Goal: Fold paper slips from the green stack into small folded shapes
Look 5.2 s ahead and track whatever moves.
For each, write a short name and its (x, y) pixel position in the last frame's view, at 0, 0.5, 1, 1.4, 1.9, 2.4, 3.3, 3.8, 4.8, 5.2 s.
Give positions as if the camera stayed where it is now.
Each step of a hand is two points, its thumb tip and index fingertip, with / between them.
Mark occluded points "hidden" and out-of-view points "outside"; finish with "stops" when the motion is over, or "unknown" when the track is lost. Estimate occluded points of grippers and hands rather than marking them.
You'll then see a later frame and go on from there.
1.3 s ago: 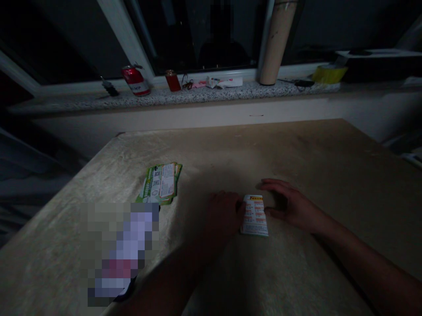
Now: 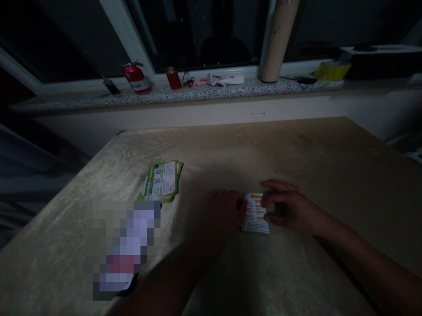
left hand: (245, 202)/(243, 206) (245, 201)/(243, 205) (245, 201)/(242, 205) (245, 202)/(242, 206) (244, 202)/(242, 206) (244, 202)/(242, 206) (244, 202)/(242, 206) (244, 202)/(242, 207) (256, 213)/(251, 206) (261, 226)/(251, 207)
right hand: (268, 216)/(264, 207) (265, 214)/(265, 208) (271, 234)/(262, 204) (263, 212)/(262, 193) (264, 202)/(263, 189) (261, 202)/(262, 189) (263, 189)/(267, 180) (264, 185)/(266, 177) (267, 215)/(261, 199) (266, 212)/(262, 193)

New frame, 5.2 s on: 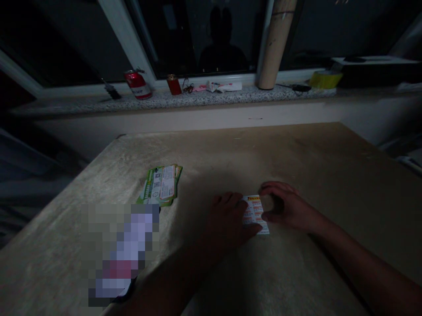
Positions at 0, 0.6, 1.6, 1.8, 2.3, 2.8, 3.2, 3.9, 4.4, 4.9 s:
white printed paper slip with yellow logo: (255, 214) (254, 214) (253, 219) (249, 216) (253, 205) (255, 199) (253, 203) (258, 198) (259, 199) (257, 196)
left hand: (259, 229)/(249, 210) (259, 230)/(248, 209) (253, 222)/(246, 198) (249, 209)/(245, 194) (248, 199)/(248, 201) (244, 198)/(244, 199) (243, 197)/(244, 199) (242, 206)/(242, 185) (253, 211)/(264, 207) (250, 207)/(258, 215)
right hand: (264, 215)/(260, 196) (259, 193)/(258, 186) (259, 213)/(258, 204) (258, 207)/(261, 202) (263, 197)/(264, 190) (266, 196)/(268, 190) (268, 194)/(267, 188) (273, 206)/(268, 203) (272, 206)/(269, 210) (272, 206)/(271, 207)

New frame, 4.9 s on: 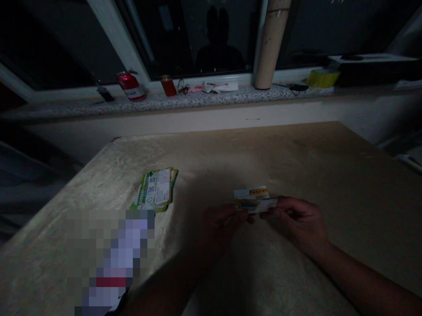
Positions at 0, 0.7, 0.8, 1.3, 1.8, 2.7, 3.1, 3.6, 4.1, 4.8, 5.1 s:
white printed paper slip with yellow logo: (254, 201) (258, 204) (260, 206) (250, 227) (251, 218) (252, 219) stops
left hand: (247, 213)/(256, 221) (248, 219)/(257, 219) (247, 221)/(254, 225) (258, 220)/(253, 219) (250, 210)/(247, 212) (251, 217)/(252, 217) (252, 219)/(252, 217) (252, 219)/(251, 221) stops
right hand: (270, 211)/(269, 213) (273, 209)/(273, 215) (278, 207)/(278, 215) (257, 225)/(265, 232) (257, 216)/(256, 213) (261, 219)/(258, 217) (261, 220)/(257, 217) (261, 221)/(257, 219) (263, 221)/(261, 217) (264, 222)/(263, 221) (265, 220)/(265, 218)

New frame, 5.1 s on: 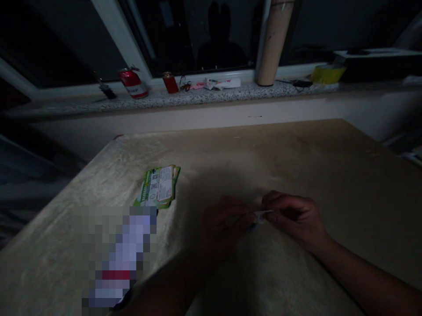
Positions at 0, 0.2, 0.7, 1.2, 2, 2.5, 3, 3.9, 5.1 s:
white printed paper slip with yellow logo: (257, 217) (257, 217) (258, 218) (258, 219) (258, 219) (257, 218) (253, 224) (249, 225) (243, 215)
left hand: (255, 217)/(256, 219) (253, 218)/(255, 217) (257, 220)/(255, 218) (256, 220)/(256, 219) (257, 222)/(256, 220) (258, 219)/(258, 218) (255, 216)/(256, 218) (251, 209)/(249, 216) (244, 200)/(241, 205)
right hand: (268, 217)/(268, 215) (268, 219)/(270, 219) (270, 220)/(269, 220) (268, 220)/(266, 219) (263, 224)/(261, 223) (261, 224)/(257, 221) (262, 221)/(261, 225) (257, 217)/(259, 228) (252, 222)/(254, 229)

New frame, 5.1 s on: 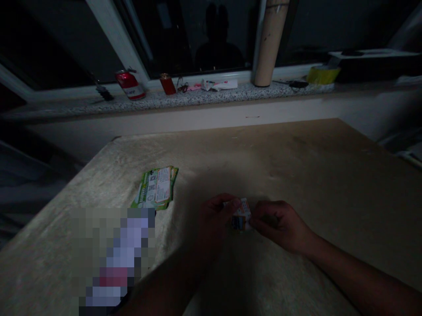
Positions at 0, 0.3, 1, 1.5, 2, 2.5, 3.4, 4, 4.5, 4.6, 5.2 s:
white printed paper slip with yellow logo: (241, 215) (241, 216) (241, 227) (243, 217) (249, 213) (247, 212) (247, 219) (249, 223) (250, 224) (251, 224) (253, 217)
left hand: (241, 200)/(239, 205) (241, 199)/(238, 203) (251, 210)/(249, 214) (240, 203)/(245, 205) (248, 212)/(248, 215) (249, 215)/(249, 215) (253, 223)/(255, 222) (252, 227)/(255, 225) (255, 227)/(257, 228) (255, 228)/(257, 228) (245, 220)/(245, 220)
right hand: (250, 221)/(252, 228) (251, 224)/(258, 233) (256, 217)/(253, 213) (260, 216)/(260, 220) (257, 221)/(257, 221) (261, 218)/(260, 217) (259, 222)/(256, 222) (260, 227)/(256, 226) (261, 228)/(258, 229) (261, 228)/(259, 228) (265, 219)/(263, 221)

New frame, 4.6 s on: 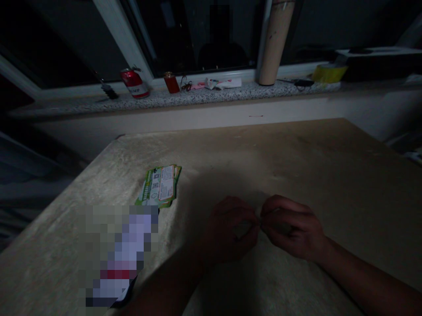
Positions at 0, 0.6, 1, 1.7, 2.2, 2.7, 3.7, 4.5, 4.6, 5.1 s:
white printed paper slip with yellow logo: (255, 224) (256, 217) (258, 216) (262, 224) (262, 220) (259, 217) (259, 214) (263, 210) (266, 212) (267, 215)
left hand: (259, 227)/(261, 228) (249, 220)/(248, 219) (250, 220)/(249, 220) (262, 232)/(262, 232) (254, 223)/(254, 223) (256, 220)/(256, 217) (257, 216)/(258, 216) (253, 213)/(255, 213) (257, 215)/(257, 214) (261, 220)/(256, 229)
right hand: (264, 228)/(262, 228) (268, 219)/(267, 221) (268, 218)/(268, 220) (267, 229)/(269, 232) (273, 220)/(274, 222) (267, 219)/(265, 220) (265, 217)/(262, 219) (269, 206)/(267, 206) (270, 203)/(267, 204) (268, 201)/(267, 203)

